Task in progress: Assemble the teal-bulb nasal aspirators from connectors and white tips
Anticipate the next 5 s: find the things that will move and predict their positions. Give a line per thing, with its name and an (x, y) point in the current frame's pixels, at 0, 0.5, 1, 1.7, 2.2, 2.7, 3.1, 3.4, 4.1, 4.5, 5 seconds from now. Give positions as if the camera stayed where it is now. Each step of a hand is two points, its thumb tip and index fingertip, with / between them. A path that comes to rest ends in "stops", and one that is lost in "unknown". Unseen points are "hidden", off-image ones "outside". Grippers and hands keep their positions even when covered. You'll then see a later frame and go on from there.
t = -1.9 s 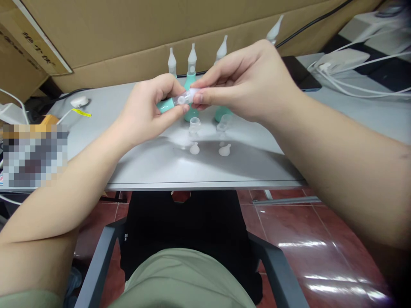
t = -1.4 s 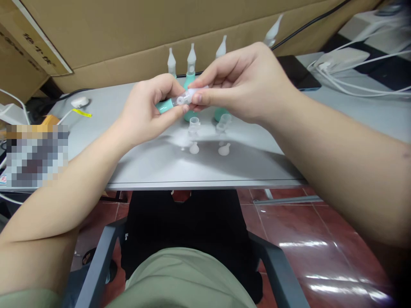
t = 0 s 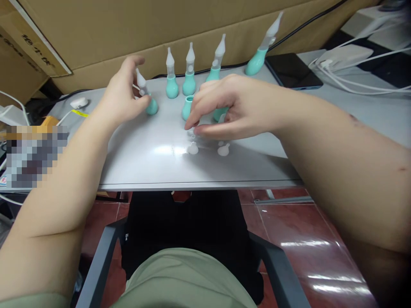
assembled teal nasal aspirator: (146, 94) (142, 78) stops
white aspirator tip: (193, 149) (193, 149) (193, 149) (186, 126) (181, 107) (184, 108) (182, 109) (186, 107) (185, 103) (186, 103) (188, 107)
small clear valve ring: hidden hidden hidden hidden hidden (192, 143) (191, 109) (191, 103) (188, 100) (189, 100) (191, 104)
left hand: (159, 95)/(144, 64) (155, 79)/(136, 16) (181, 131)/(192, 116) (190, 142)/(189, 127) (190, 111)/(181, 102) (188, 119)/(187, 100) (190, 116)/(184, 102) (194, 114)/(186, 99) (195, 111)/(185, 97) (190, 110)/(187, 91) (189, 114)/(188, 97)
right hand: (196, 136)/(191, 137) (197, 143)/(192, 147) unknown

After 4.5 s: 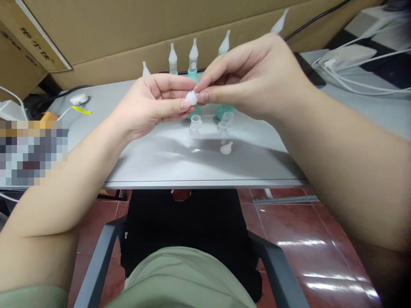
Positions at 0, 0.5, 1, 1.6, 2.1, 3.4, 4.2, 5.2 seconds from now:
white aspirator tip: (191, 98) (194, 102) (194, 107) (193, 109) (192, 109) (191, 105) (193, 113) (190, 100)
small clear valve ring: (196, 93) (199, 98) (199, 102) hidden hidden hidden hidden hidden
left hand: (196, 105)/(193, 86) (195, 110)/(195, 92) (203, 117)/(196, 96) (208, 112)/(194, 96) (208, 113)/(195, 96) (204, 104)/(197, 92) (205, 112)/(198, 92) (192, 111)/(191, 79)
right hand: (193, 105)/(197, 98) (194, 113)/(199, 98) (191, 113)/(197, 100) (191, 108)/(197, 103) (191, 108)/(197, 108) (180, 113)/(199, 99) (186, 122)/(195, 110) (188, 103)/(200, 103)

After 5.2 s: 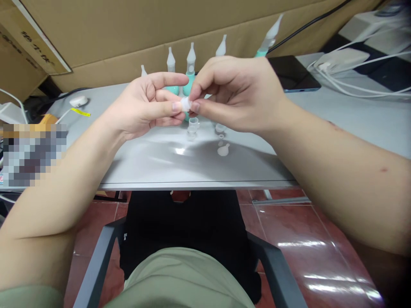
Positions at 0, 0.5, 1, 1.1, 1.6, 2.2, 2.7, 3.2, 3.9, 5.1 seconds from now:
white aspirator tip: (185, 104) (185, 109) (187, 108) (187, 109) (187, 115) (189, 113) (190, 117) (186, 114) (190, 146) (189, 147)
clear plastic connector: (193, 127) (193, 127) (193, 127) (193, 127) (193, 127) (193, 127) (193, 127) (193, 127) hidden (180, 99)
left hand: (187, 115)/(186, 84) (192, 117)/(187, 88) (192, 113)/(188, 87) (193, 112)/(187, 88) (193, 118)/(189, 91) (196, 118)/(187, 91) (195, 122)/(190, 95) (200, 131)/(183, 99) (183, 147)/(193, 146) (184, 100)/(184, 82)
right hand: (182, 108)/(195, 107) (184, 112)/(195, 110) (187, 109)/(190, 108) (187, 106)/(190, 108) (182, 124)/(190, 109) (187, 125)/(187, 111) (182, 134)/(190, 114) (188, 123)/(187, 114) (199, 122)/(187, 127) (198, 110)/(197, 118)

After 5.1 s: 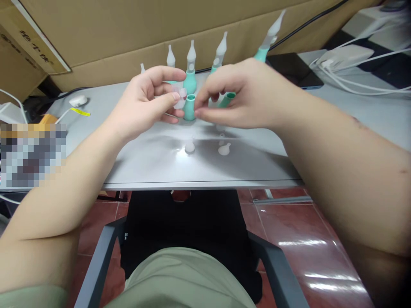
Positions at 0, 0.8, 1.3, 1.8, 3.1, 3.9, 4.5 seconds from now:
clear plastic connector: (180, 98) (184, 97) (183, 96) (187, 96) (187, 98) (188, 104) (188, 100)
small clear valve ring: hidden (193, 137) (197, 91) (194, 94) (193, 97) (193, 104) hidden
left hand: (184, 98)/(185, 80) (182, 101)/(190, 84) (180, 99)/(185, 84) (188, 98)/(187, 88) (195, 105)/(192, 96) (199, 113)/(191, 105) (195, 113)/(191, 104)
right hand: (199, 109)/(197, 117) (196, 134)/(203, 139) (189, 101)/(206, 93) (180, 103)/(197, 96) (184, 109)/(198, 94) (182, 117)/(199, 94) (182, 117)/(189, 107)

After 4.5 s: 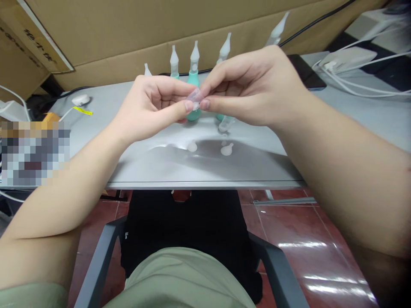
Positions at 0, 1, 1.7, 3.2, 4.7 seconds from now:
clear plastic connector: (194, 99) (188, 104) (187, 104) (194, 123) (198, 120)
left hand: (201, 112)/(196, 103) (180, 114)/(197, 114) (183, 115)/(198, 109) (179, 111)/(191, 107) (178, 124)/(201, 103)
right hand: (187, 115)/(194, 106) (190, 110)/(196, 113) (195, 109)/(195, 114) (201, 123)/(200, 128) (204, 120)/(195, 118)

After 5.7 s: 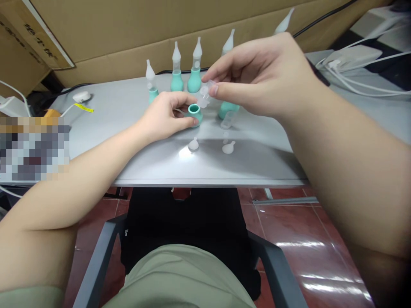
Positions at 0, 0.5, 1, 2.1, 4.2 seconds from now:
white aspirator tip: (193, 145) (193, 145) (193, 145) (193, 145) (202, 107)
clear plastic connector: (205, 94) (208, 80) (205, 87) (206, 95) (191, 100)
teal rubber bulb: (194, 115) (188, 103) (181, 103) (181, 105) (180, 121)
small clear valve ring: hidden (208, 75) (207, 81) (206, 90) (187, 101)
left hand: (192, 122)/(197, 114) (205, 102)/(200, 106) (217, 97)/(199, 109) (207, 105)/(200, 109) (194, 107)/(192, 107)
right hand: (204, 99)/(203, 86) (201, 88)/(209, 79) (203, 90)/(203, 84) (194, 102)/(203, 97) (195, 106)/(207, 105)

